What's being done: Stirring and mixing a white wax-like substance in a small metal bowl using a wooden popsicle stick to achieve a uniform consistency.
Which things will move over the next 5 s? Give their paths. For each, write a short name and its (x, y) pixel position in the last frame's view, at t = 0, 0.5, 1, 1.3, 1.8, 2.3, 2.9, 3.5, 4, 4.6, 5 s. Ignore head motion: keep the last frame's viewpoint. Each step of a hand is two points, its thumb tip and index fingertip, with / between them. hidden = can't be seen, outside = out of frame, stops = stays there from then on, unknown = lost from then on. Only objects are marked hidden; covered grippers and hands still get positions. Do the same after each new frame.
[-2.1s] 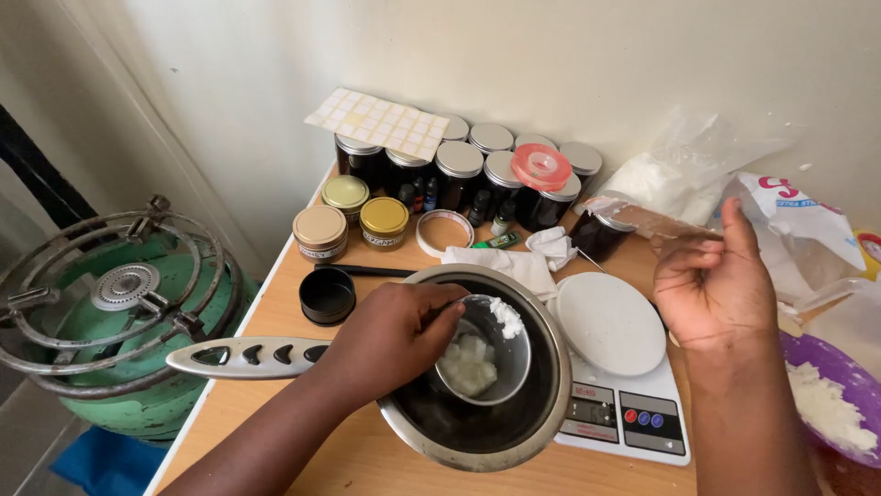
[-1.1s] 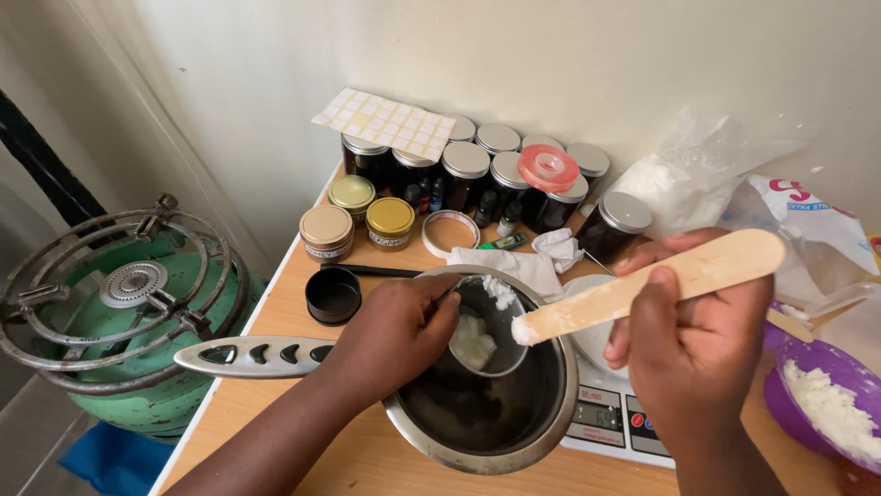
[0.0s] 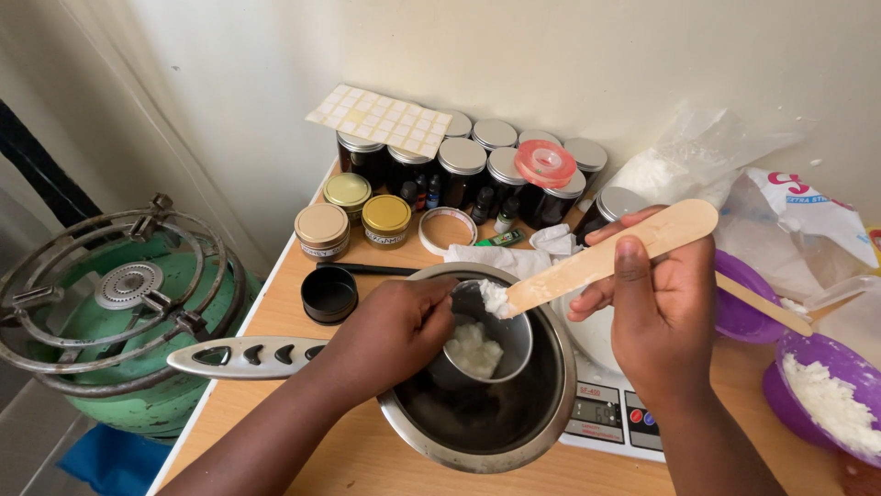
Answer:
wooden popsicle stick: (608, 258) (598, 279) (528, 316) (528, 325) (530, 309) (530, 331) (545, 314) (527, 329) (533, 345) (533, 323) (525, 334)
left hand: (446, 303)/(422, 325) (448, 310)/(437, 330) (449, 313)/(437, 329) (449, 319)/(439, 333) (454, 314)/(458, 310) (447, 313)/(450, 310) (444, 312)/(458, 281) (449, 319)/(453, 310) (444, 317)/(448, 310) (452, 322)/(464, 305) (450, 324)/(467, 288)
right hand: (630, 244)/(632, 230) (627, 251)/(616, 237) (537, 321)/(516, 312) (543, 312)/(515, 306) (542, 299)/(537, 308) (535, 321)/(524, 335) (557, 324)/(523, 314) (537, 330)/(520, 332) (541, 344)/(512, 346) (547, 319)/(512, 313) (534, 319)/(517, 323)

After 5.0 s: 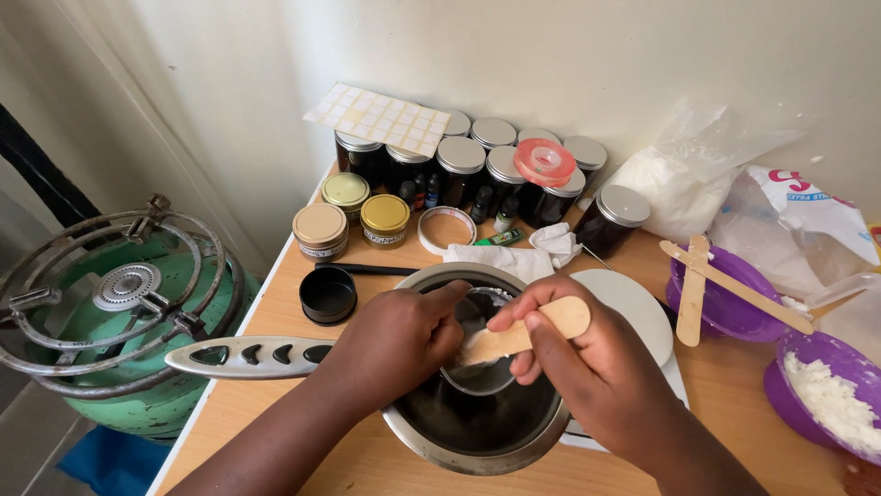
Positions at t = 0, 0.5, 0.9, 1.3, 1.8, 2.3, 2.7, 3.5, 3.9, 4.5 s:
wooden popsicle stick: (524, 335) (537, 321) (538, 313) (540, 335) (543, 319) (526, 342) (580, 315) (548, 322) (529, 341) (533, 320)
left hand: (448, 324)/(465, 289) (447, 323)/(469, 298) (451, 323)/(469, 291) (446, 319)/(459, 307) (453, 324)/(473, 300) (451, 323)/(469, 294) (449, 319)/(459, 309) (449, 318)/(463, 295) (446, 323)/(463, 302) (451, 320)/(469, 310)
right hand: (533, 319)/(516, 323) (552, 312)/(520, 318) (555, 297)/(540, 305) (559, 310)/(537, 325) (556, 305)/(527, 311) (531, 325)/(509, 336) (602, 303)/(579, 300) (567, 307)/(548, 304) (533, 328)/(503, 340) (538, 310)/(503, 312)

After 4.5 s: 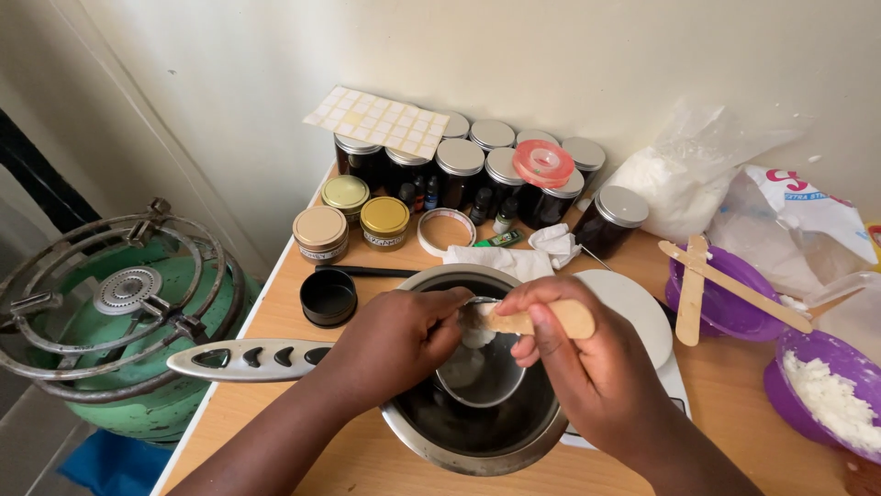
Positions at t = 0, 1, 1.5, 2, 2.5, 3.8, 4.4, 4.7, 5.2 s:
wooden popsicle stick: (533, 321) (537, 323) (536, 297) (542, 316) (553, 328) (553, 328) (551, 335) (568, 308) (577, 311)
left hand: (452, 322)/(469, 312) (450, 326)/(474, 309) (457, 317)/(469, 308) (459, 313)/(454, 325) (458, 317)/(468, 314) (455, 319)/(473, 303) (453, 313)/(468, 308) (457, 309)/(463, 318) (455, 310)/(460, 317)
right hand: (538, 311)/(504, 313) (545, 313)/(517, 319) (554, 256)/(548, 246) (592, 297)/(567, 276) (578, 352)/(576, 311) (564, 370)/(556, 309) (575, 326)/(543, 307) (582, 288)/(567, 263) (592, 300)/(595, 286)

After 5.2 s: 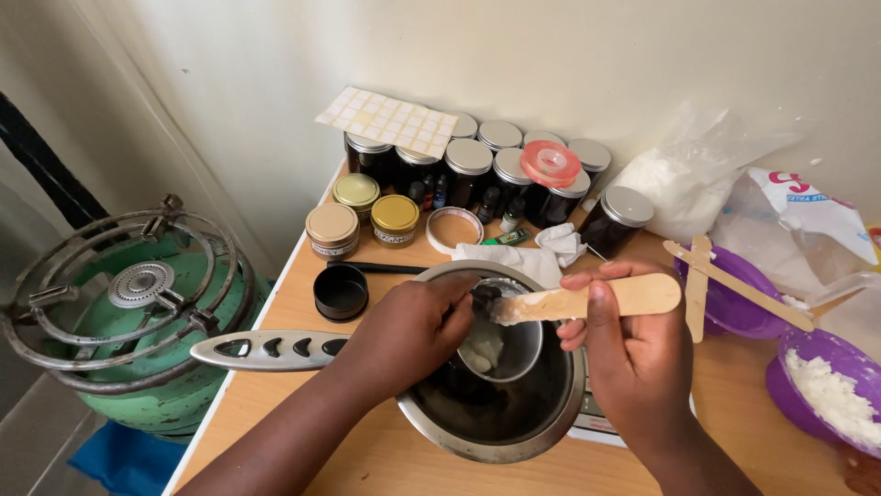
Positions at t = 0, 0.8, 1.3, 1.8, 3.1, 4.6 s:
wooden popsicle stick: (586, 302) (561, 295) (610, 286) (628, 280) (762, 232) (628, 308)
small metal bowl: (497, 331) (494, 346) stops
left hand: (467, 302)/(471, 309) (462, 313)/(484, 308) (459, 315)/(488, 296) (459, 317)/(488, 306) (461, 310)/(487, 294) (469, 314)/(490, 297)
right hand: (601, 291)/(605, 278) (589, 274)/(572, 269) (645, 261)/(641, 257) (665, 251)/(667, 244) (865, 244)/(838, 216) (700, 259)/(658, 250)

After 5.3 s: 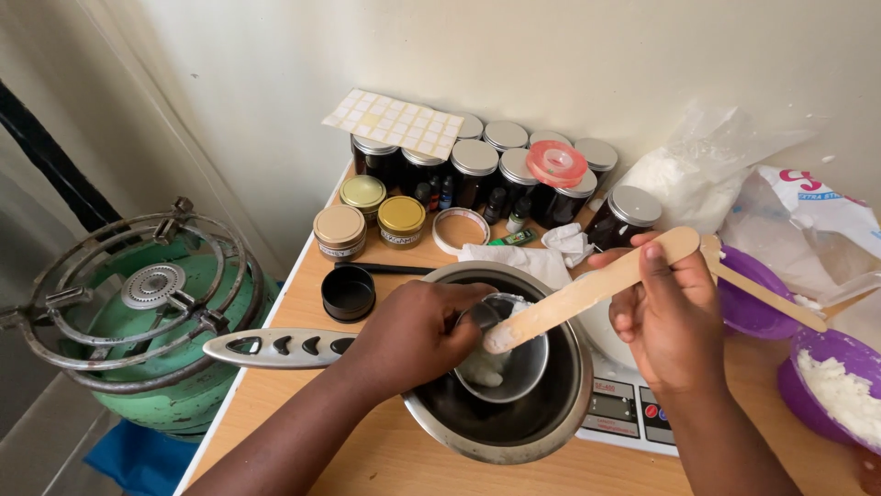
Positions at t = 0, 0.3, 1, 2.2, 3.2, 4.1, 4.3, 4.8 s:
wooden popsicle stick: (592, 291) (606, 285) (717, 271) (640, 295) (540, 334) (554, 332) (552, 343) (564, 331)
left hand: (468, 321)/(495, 294) (465, 325)/(498, 298) (459, 311)/(466, 320) (459, 310)/(452, 323) (466, 316)/(492, 298) (463, 319)/(496, 294) (466, 318)/(492, 296) (473, 322)/(500, 298)
right hand: (652, 246)/(641, 250) (664, 242)/(654, 245) (805, 236)/(788, 231) (693, 276)/(703, 261) (565, 327)/(544, 320) (582, 322)/(562, 318) (572, 333)/(543, 333) (593, 323)/(577, 317)

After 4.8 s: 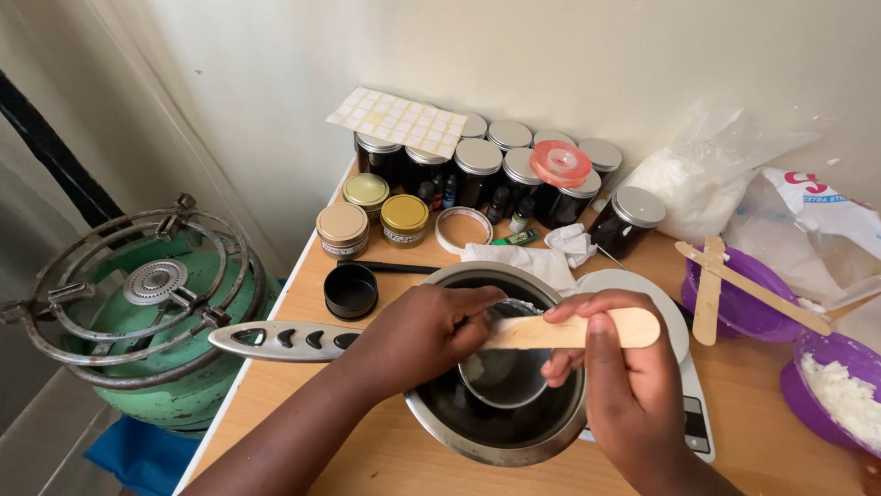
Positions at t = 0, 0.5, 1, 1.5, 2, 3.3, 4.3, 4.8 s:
wooden popsicle stick: (570, 332) (579, 340) (569, 332) (593, 326) (606, 313) (598, 357) stops
left hand: (478, 322)/(505, 298) (473, 320)/(503, 298) (480, 326)/(507, 299) (473, 321)/(501, 297) (474, 316)/(497, 297) (470, 320)/(464, 328) (474, 320)/(471, 329) (471, 318)/(464, 329)
right hand: (599, 324)/(583, 318) (596, 331)/(574, 322) (594, 320)/(575, 311) (608, 304)/(589, 306) (615, 296)/(600, 293) (627, 354)/(603, 365) (616, 359)/(616, 403) (658, 323)/(637, 279)

